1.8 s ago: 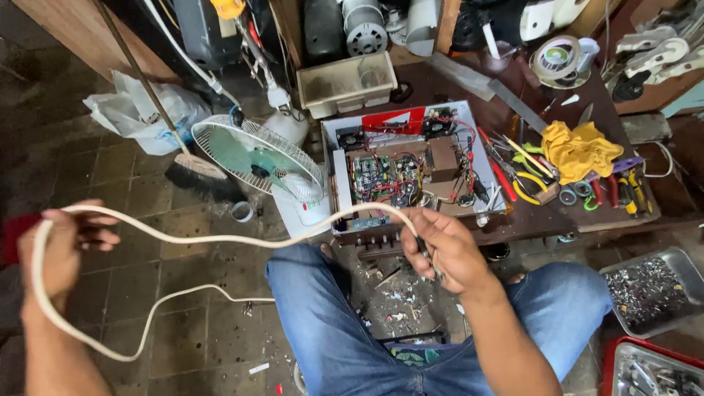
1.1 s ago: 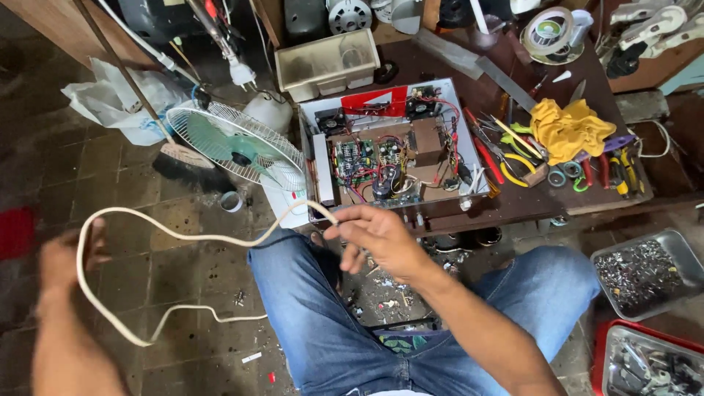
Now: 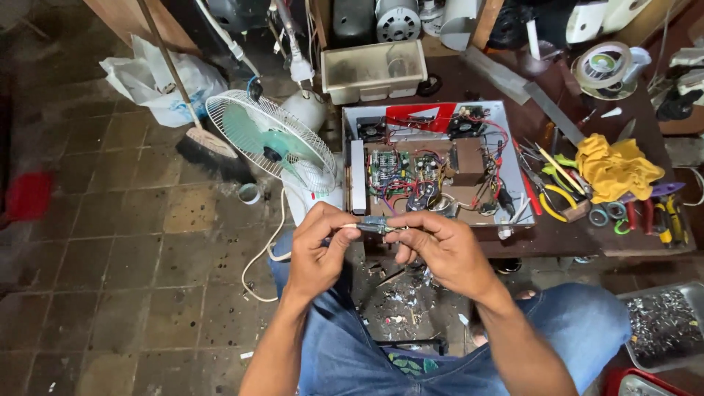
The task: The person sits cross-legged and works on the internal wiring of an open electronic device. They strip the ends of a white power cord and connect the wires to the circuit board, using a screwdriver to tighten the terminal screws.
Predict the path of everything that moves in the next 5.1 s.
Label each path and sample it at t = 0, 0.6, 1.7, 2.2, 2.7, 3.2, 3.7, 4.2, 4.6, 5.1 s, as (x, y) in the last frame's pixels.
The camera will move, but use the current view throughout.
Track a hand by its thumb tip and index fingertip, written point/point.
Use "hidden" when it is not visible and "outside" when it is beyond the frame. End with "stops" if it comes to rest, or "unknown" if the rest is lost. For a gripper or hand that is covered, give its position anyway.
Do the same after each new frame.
white power cord: (275, 236) (381, 146) (379, 153) (375, 151) (368, 151) (362, 149) (343, 146) (281, 224) (280, 226) (284, 218)
open amplifier chassis with circuit boards: (431, 171) (431, 171) (431, 171) (431, 171) (431, 171) (431, 171) (431, 171) (431, 171) (427, 174) (433, 191)
left hand: (356, 225)/(360, 221) (400, 144)/(402, 146) (389, 152)/(392, 151) (387, 149)/(391, 148) (378, 150)/(379, 148) (372, 148)/(372, 147) (357, 140)/(358, 139) (328, 139)/(322, 163) (341, 151)/(337, 166) (346, 187)/(352, 203)
right hand: (399, 234)/(386, 220) (456, 171)/(461, 146) (469, 173)/(478, 161) (475, 179)/(480, 165) (534, 175)/(525, 161) (613, 198)/(613, 181) (555, 229)/(548, 220) (516, 171)/(516, 169) (514, 173)/(510, 187) (519, 157)/(518, 155)

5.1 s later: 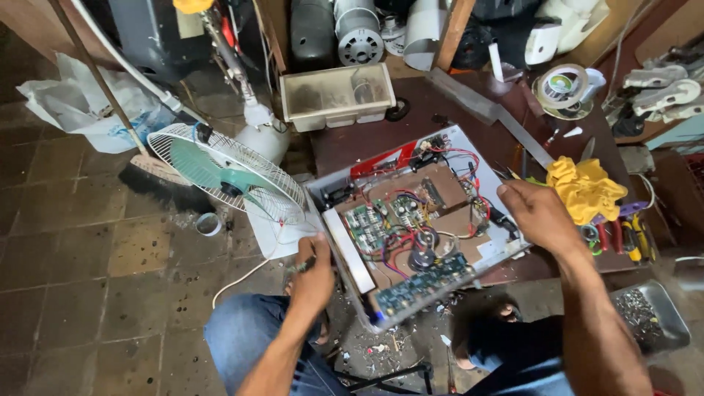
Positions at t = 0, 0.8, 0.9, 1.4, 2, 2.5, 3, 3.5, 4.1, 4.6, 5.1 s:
white power cord: (248, 275) (235, 274) (232, 275) (224, 279) (228, 279) stops
left hand: (318, 233)/(326, 247) (293, 221)/(304, 237) (289, 191)/(303, 203) (346, 168)/(357, 164) (351, 179)/(354, 170) (350, 175)/(353, 175) (356, 171)/(360, 178) (356, 173)/(355, 178) (356, 170)/(354, 183) (347, 159)/(352, 169) (349, 140)/(351, 150)
right hand: (499, 190)/(496, 185) (432, 166)/(421, 138) (392, 176)/(376, 154) (370, 187)/(364, 171) (369, 184)/(370, 177) (367, 189)/(372, 168) (367, 189)/(372, 171) (363, 191)/(369, 174) (366, 184)/(371, 173) (362, 190)/(360, 162) (351, 147)/(343, 139)

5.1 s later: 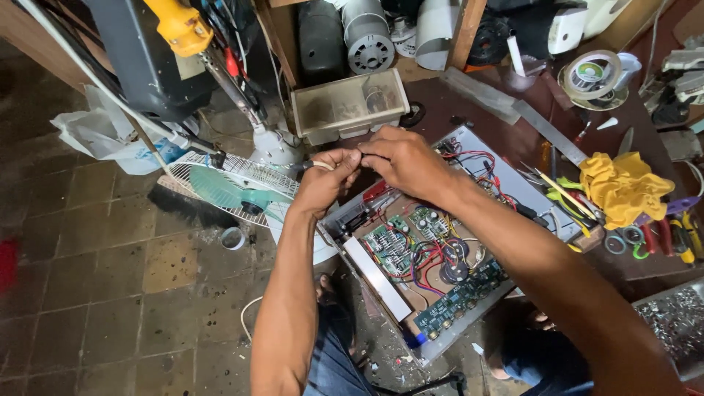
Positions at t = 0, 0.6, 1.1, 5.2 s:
white power cord: (250, 305) (312, 183) (322, 166) hidden
left hand: (360, 153)/(363, 163) (347, 153)/(339, 144) (335, 181)/(328, 144) (443, 144)/(442, 145)
right hand: (362, 161)/(353, 153) (503, 192)/(504, 171) (535, 197)/(539, 173) outside

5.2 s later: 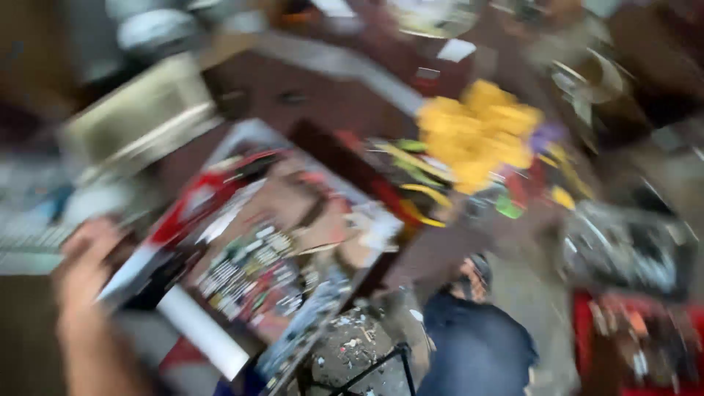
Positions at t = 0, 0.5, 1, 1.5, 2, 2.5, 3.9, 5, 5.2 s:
white power cord: hidden (120, 253) (118, 282) (101, 271) (113, 282) (127, 269) (116, 288) (122, 290) (121, 290)
left hand: (171, 213)/(180, 209) (105, 253)/(115, 250) (105, 281)/(117, 278) (90, 280)/(99, 273) (118, 285)/(126, 273) (124, 275)/(134, 273) (119, 289)/(121, 286) (126, 286)/(138, 283) (126, 285)/(140, 282)

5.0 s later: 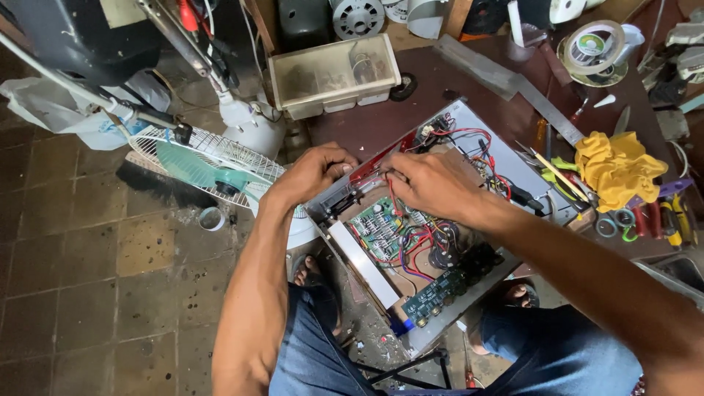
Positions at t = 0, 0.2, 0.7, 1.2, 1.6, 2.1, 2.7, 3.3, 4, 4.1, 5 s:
left hand: (354, 167)/(359, 169) (354, 166)/(362, 170) (354, 173)/(365, 173) (359, 170)/(364, 169) (358, 172)/(367, 175) (358, 173)/(363, 164) (356, 173)/(365, 173) (360, 171)/(362, 165) (350, 174)/(368, 161) (347, 174)/(364, 153) (356, 173)/(361, 152)
right hand: (391, 179)/(388, 178) (391, 177)/(392, 177) (392, 175)/(391, 175) (391, 174)/(394, 173) (392, 174)/(392, 175) (393, 177)/(396, 177) (391, 177)/(399, 178) (390, 178)/(400, 182) (391, 183)/(392, 187) (387, 187)/(386, 187) (371, 194)/(373, 189)

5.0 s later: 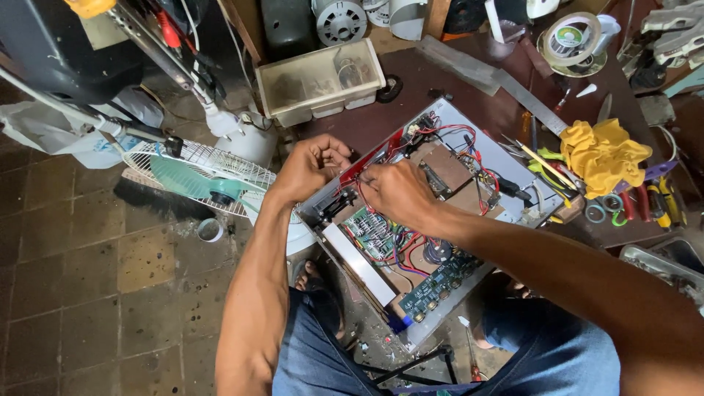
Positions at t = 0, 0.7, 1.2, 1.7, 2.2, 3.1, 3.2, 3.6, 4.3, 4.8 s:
white power cord: (337, 165) (335, 166) (337, 167) (337, 166) (338, 164) (332, 161) (328, 156) stops
left hand: (345, 174)/(349, 153) (343, 175)/(346, 151) (344, 167)/(351, 164) (346, 163)/(352, 162) (345, 160)/(352, 161) (346, 166)/(352, 157) (343, 165)/(348, 152) (334, 162)/(335, 147) (328, 152)/(318, 162) (330, 160)/(340, 152)
right hand: (361, 194)/(363, 189) (359, 186)/(362, 188) (363, 190)/(367, 195) (366, 191)/(370, 198) (367, 191)/(369, 197) (366, 188)/(367, 192) (365, 186)/(365, 190) (363, 183)/(361, 181) stops

